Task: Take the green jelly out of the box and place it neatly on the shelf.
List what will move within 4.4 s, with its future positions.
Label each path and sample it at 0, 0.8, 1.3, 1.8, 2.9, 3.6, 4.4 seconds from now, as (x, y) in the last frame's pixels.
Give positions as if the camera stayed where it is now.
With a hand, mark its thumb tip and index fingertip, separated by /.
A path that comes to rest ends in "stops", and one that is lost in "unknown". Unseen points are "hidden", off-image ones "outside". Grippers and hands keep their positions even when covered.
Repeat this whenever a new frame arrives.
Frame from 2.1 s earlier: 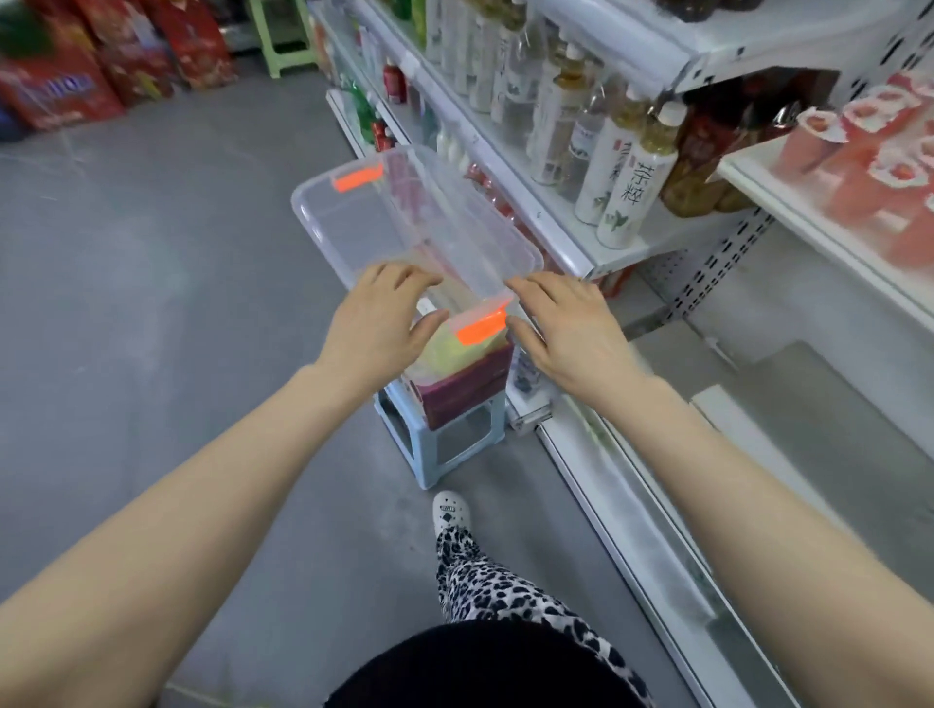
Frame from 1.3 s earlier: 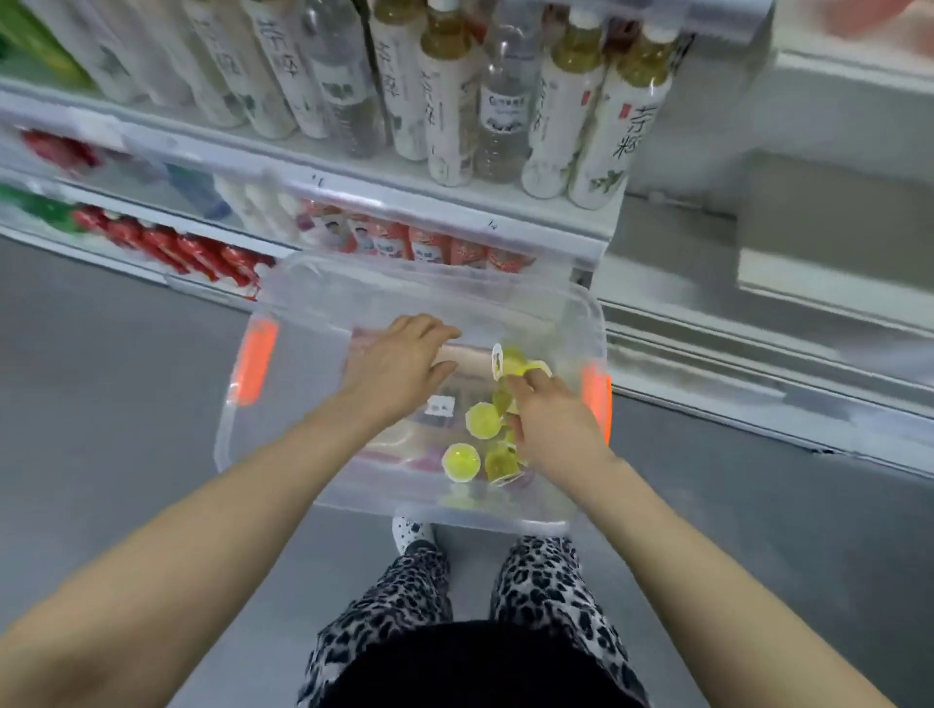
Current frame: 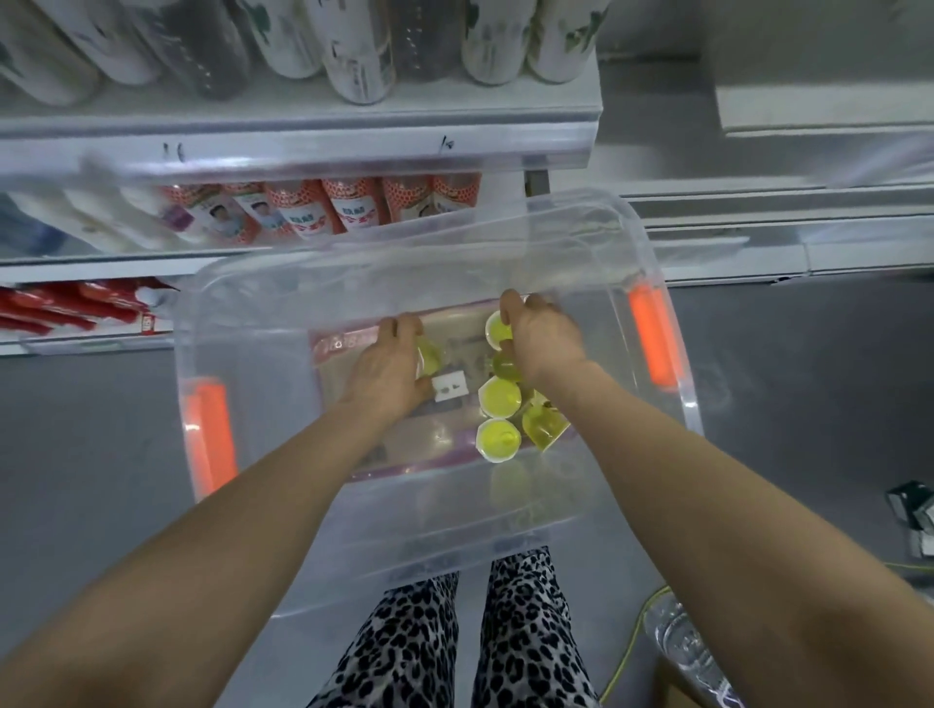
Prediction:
green jelly cup: (428, 358) (480, 358) (863, 310) outside outside outside outside
green jelly cup: (501, 330) (587, 345) outside outside outside outside outside
left hand: (431, 384)/(417, 332) (498, 387)/(479, 329) (838, 366)/(859, 270) outside outside outside outside
right hand: (517, 338)/(513, 305) (569, 378)/(596, 316) outside outside outside outside outside

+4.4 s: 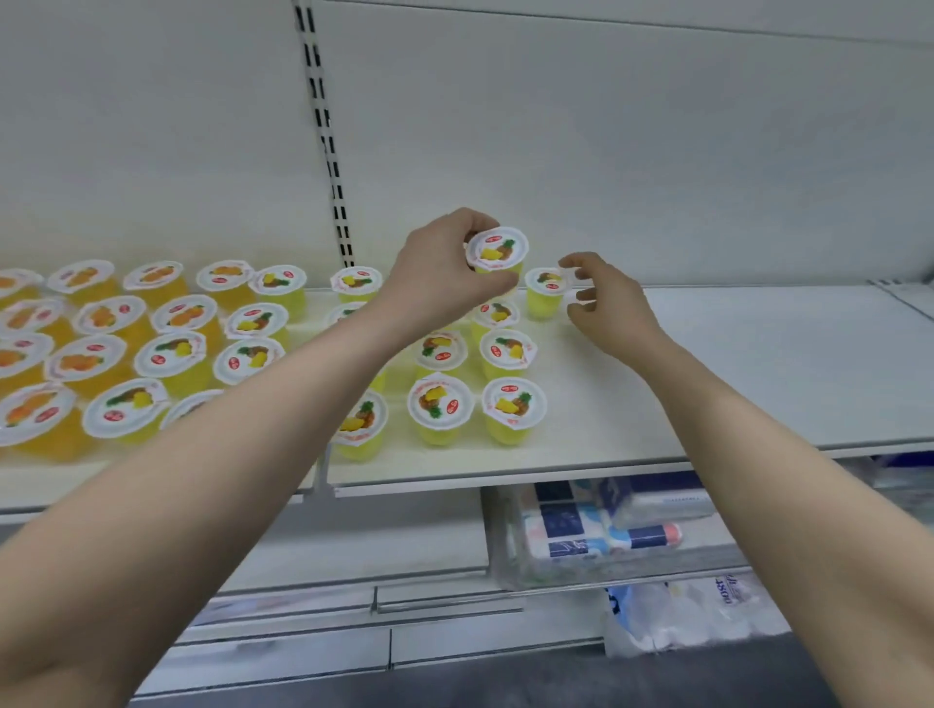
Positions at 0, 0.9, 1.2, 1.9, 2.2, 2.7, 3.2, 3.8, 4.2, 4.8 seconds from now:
green jelly cup: (498, 254) (558, 323) stops
left hand: (516, 273)/(500, 233) (583, 333)/(538, 296) (548, 280)/(522, 249) (127, 332)/(92, 266) outside outside outside outside outside outside
right hand: (575, 307)/(564, 268) (631, 285)/(619, 230) (599, 265)/(594, 223) (242, 308)/(264, 247) outside outside outside outside outside outside

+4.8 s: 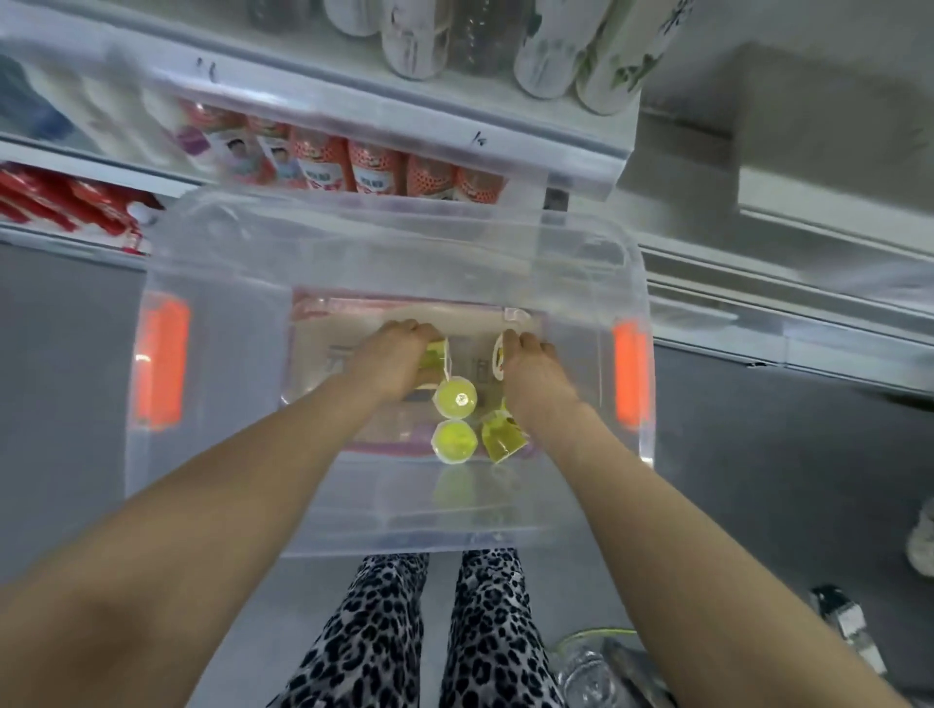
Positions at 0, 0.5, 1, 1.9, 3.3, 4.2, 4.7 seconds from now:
green jelly cup: (433, 361) (398, 347) (441, 322) outside outside outside outside
green jelly cup: (504, 356) (490, 358) (578, 369) outside outside outside outside
left hand: (437, 377)/(437, 334) (404, 378)/(392, 334) (459, 359)/(436, 302) outside outside outside outside
right hand: (523, 374)/(516, 332) (493, 378)/(495, 330) (540, 369)/(578, 323) outside outside outside outside

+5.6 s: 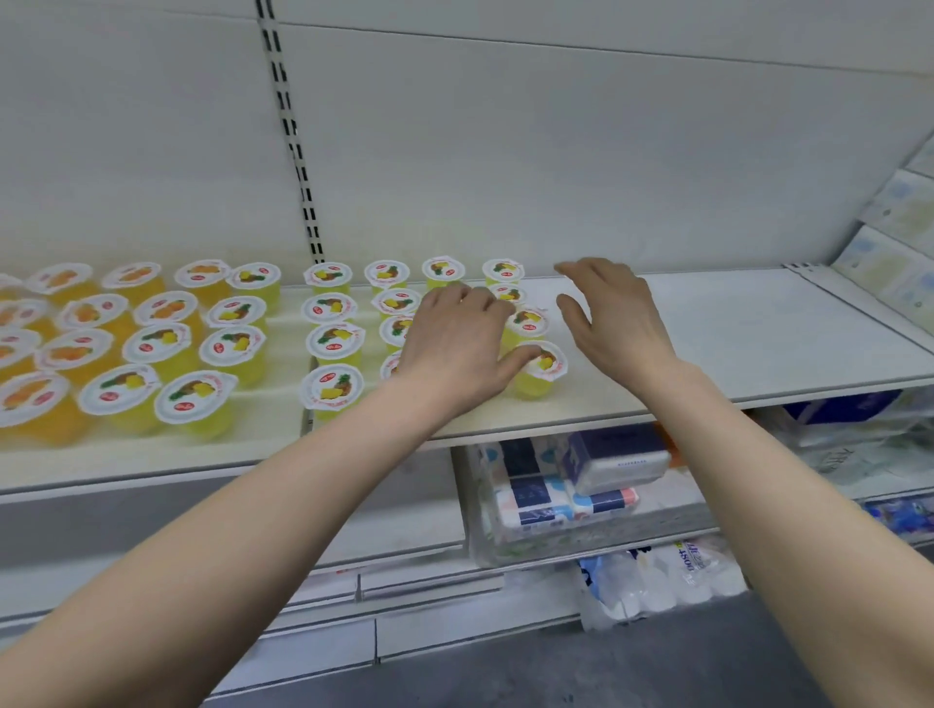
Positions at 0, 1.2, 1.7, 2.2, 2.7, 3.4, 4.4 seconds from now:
left hand: (538, 343)/(507, 306) outside unknown
right hand: (569, 299)/(565, 271) outside outside outside outside outside outside

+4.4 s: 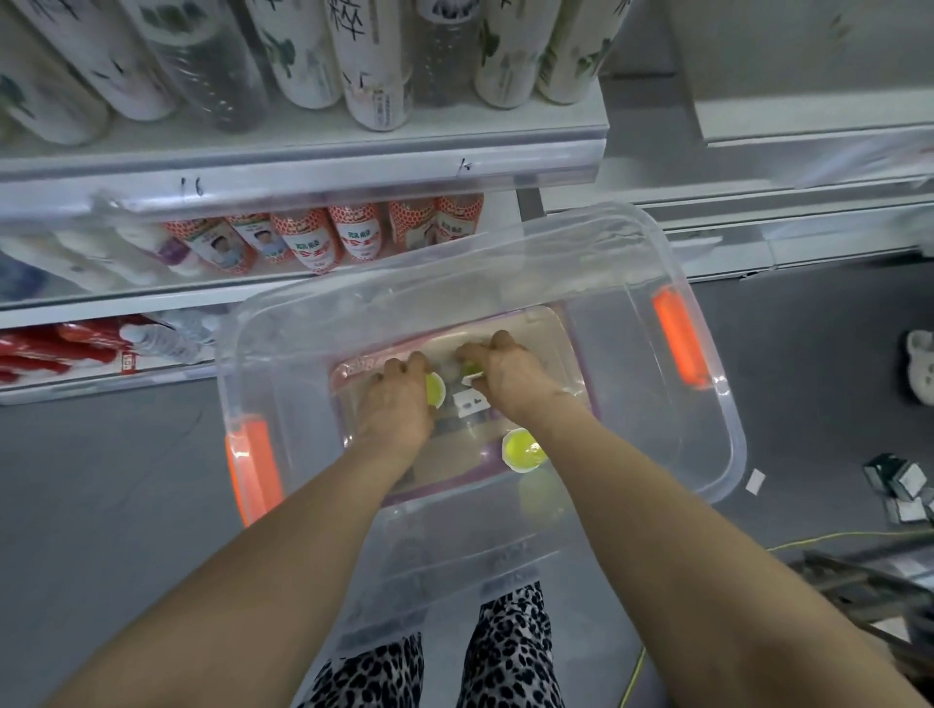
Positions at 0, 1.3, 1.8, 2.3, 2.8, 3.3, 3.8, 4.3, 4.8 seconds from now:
green jelly cup: (432, 390) (680, 260) outside outside outside outside outside outside outside
green jelly cup: (474, 371) (805, 227) outside outside outside outside outside outside outside
left hand: (428, 406)/(421, 366) (715, 311)/(688, 229) outside outside outside outside outside outside outside
right hand: (481, 379)/(460, 349) (803, 266)/(857, 207) outside outside outside outside outside outside outside

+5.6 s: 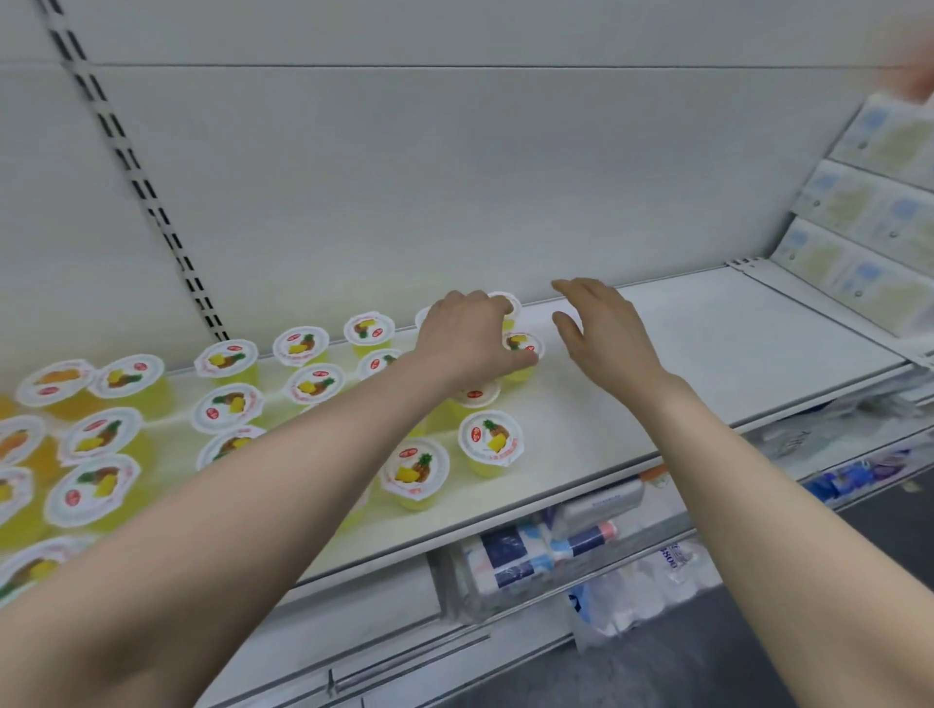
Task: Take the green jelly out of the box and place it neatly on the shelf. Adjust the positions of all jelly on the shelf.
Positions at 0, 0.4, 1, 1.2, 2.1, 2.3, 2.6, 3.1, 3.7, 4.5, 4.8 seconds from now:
left hand: (536, 351)/(509, 308) (428, 328)/(414, 271) outside outside unknown
right hand: (564, 314)/(561, 285) (507, 300)/(504, 258) outside outside unknown

